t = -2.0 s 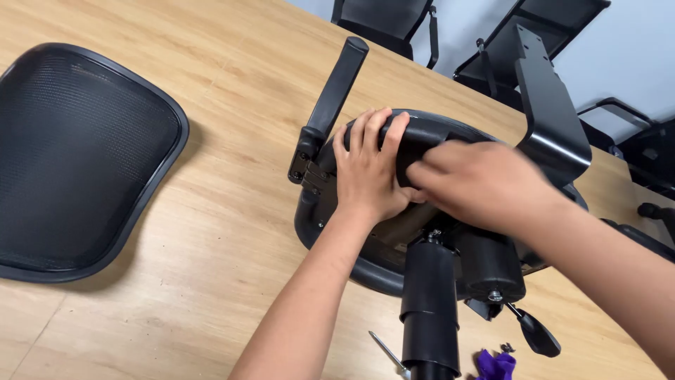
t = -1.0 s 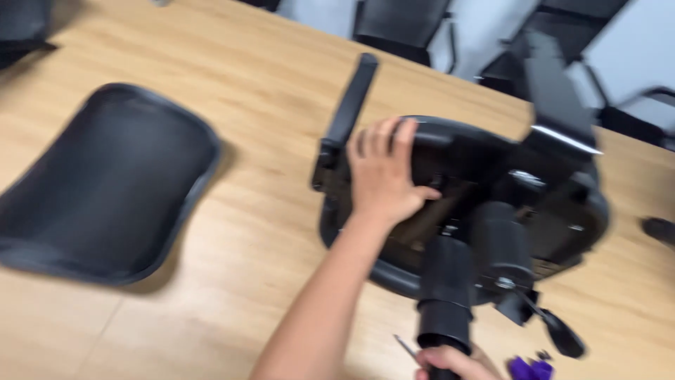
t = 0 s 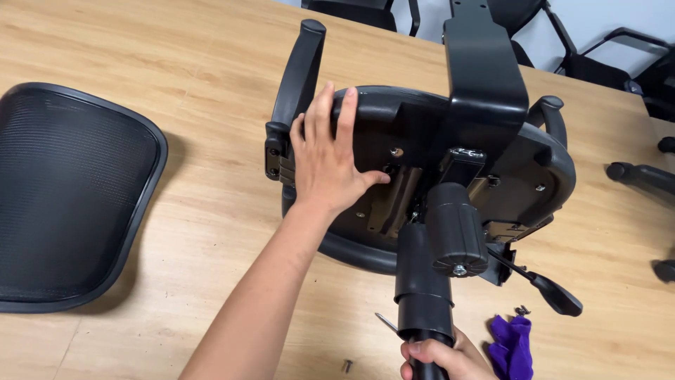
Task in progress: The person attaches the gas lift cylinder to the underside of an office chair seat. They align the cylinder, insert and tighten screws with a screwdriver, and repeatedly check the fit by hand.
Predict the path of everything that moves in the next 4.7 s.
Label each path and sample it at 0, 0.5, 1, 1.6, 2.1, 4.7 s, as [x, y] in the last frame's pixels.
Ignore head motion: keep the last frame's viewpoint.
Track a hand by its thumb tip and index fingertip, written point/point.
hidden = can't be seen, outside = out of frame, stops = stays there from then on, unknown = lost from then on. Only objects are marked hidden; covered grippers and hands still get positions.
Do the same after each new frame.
black gas lift cylinder with tilt mechanism: [424, 274] [419, 270] [409, 268] [406, 270] [408, 273] [414, 278]
left hand: [387, 179]/[350, 89] [392, 179]/[348, 94] [387, 186]/[355, 96] [385, 179]/[355, 97] [385, 179]/[354, 96] [386, 180]/[358, 103]
right hand: [412, 341]/[409, 331] [414, 342]/[405, 329] [405, 343]/[392, 329] [393, 340]/[389, 324] [408, 341]/[393, 329] [444, 345]/[438, 337]

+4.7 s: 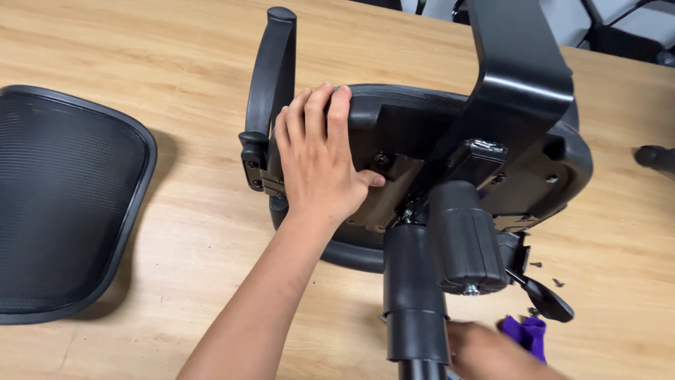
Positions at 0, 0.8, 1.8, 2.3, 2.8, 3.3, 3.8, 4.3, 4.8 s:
black office chair seat with armrests: [420, 174] [423, 185] [406, 190] [422, 191] [422, 192] [421, 191] [419, 189] [424, 192] [425, 193]
left hand: [384, 177]/[345, 89] [385, 177]/[346, 89] [380, 181]/[348, 89] [360, 154]/[347, 90] [359, 163]/[345, 90] stops
right hand: [453, 355]/[447, 346] [492, 254]/[493, 239] [391, 171]/[390, 167] [386, 183]/[394, 184] [384, 176]/[393, 177] [384, 174]/[399, 177] [384, 177]/[396, 179] [378, 176]/[388, 178] [383, 173]/[400, 181]

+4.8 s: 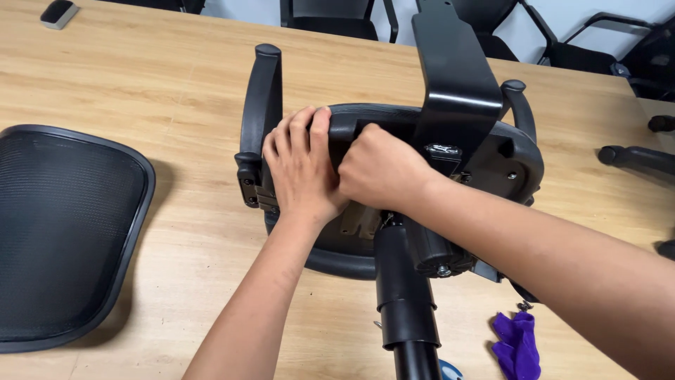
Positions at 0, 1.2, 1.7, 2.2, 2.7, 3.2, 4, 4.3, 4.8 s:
left hand: [345, 166]/[323, 107] [361, 183]/[324, 109] [362, 182]/[327, 110] [360, 180]/[326, 111] [372, 178]/[327, 105] [367, 173]/[339, 109] [363, 170]/[358, 166] [357, 172]/[365, 166] [367, 171]/[362, 165]
right hand: [363, 176]/[378, 181] [488, 172]/[486, 180] [404, 264]/[382, 289] [402, 260]/[376, 287] [404, 262]/[377, 287] [403, 262]/[382, 287] [398, 265]/[378, 287] [399, 269]/[376, 289] [399, 271]/[375, 290]

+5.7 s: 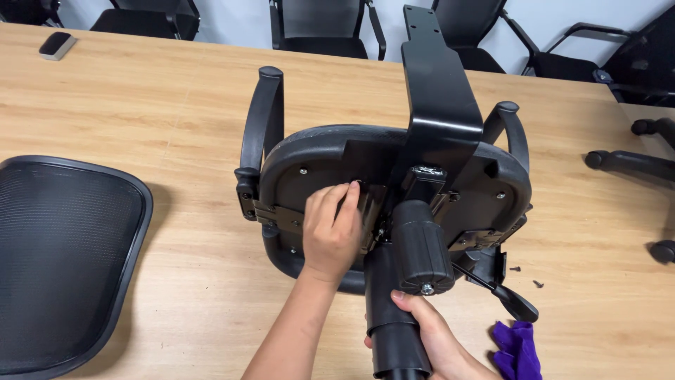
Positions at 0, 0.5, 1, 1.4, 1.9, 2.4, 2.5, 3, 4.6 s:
left hand: [355, 200]/[357, 183] [363, 188]/[347, 199] [354, 190]/[347, 190] [354, 195]/[349, 188] [352, 197]/[349, 192] [356, 195]/[354, 185] [354, 197]/[355, 185] [351, 195]/[335, 139] [345, 213]/[337, 141]

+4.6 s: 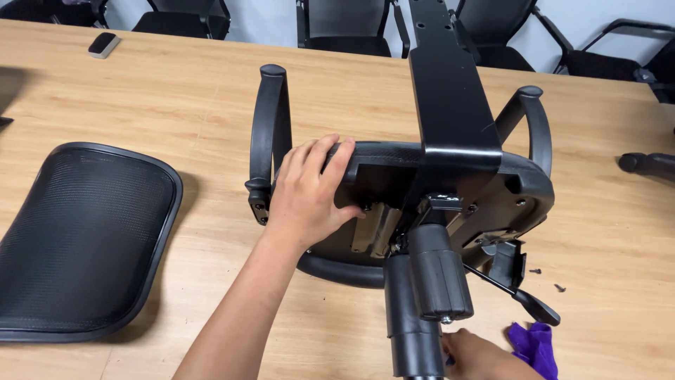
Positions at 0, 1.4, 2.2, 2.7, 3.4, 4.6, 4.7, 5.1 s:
black office chair seat with armrests: [406, 211] [400, 212] [399, 207] [403, 204] [405, 207] [410, 224] stops
black gas lift cylinder with tilt mechanism: [410, 301] [410, 301] [410, 301] [410, 301] [411, 300] [422, 309] stops
blue-handled screwdriver: hidden [461, 357] [467, 352] [481, 369] hidden hidden hidden hidden
left hand: [359, 214]/[352, 142] [357, 208]/[355, 148] [358, 201]/[353, 148] [355, 197]/[352, 145] [359, 202]/[351, 145] [376, 210]/[355, 134] stops

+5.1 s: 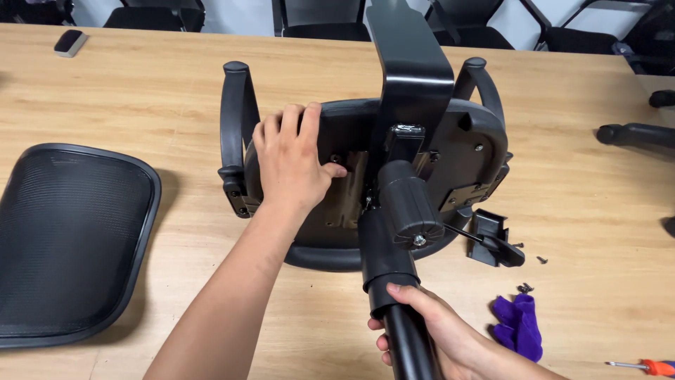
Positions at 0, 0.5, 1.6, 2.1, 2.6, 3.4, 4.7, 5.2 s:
black office chair seat with armrests: [373, 182] [374, 180] [370, 165] [368, 160] [375, 168] [371, 174] stops
right hand: [390, 281]/[382, 300] [405, 269]/[376, 303] [561, 270]/[562, 269] [509, 248]/[512, 245] [551, 191]/[548, 192] [433, 274]/[415, 294] [421, 292]/[394, 304] [426, 276]/[416, 285]

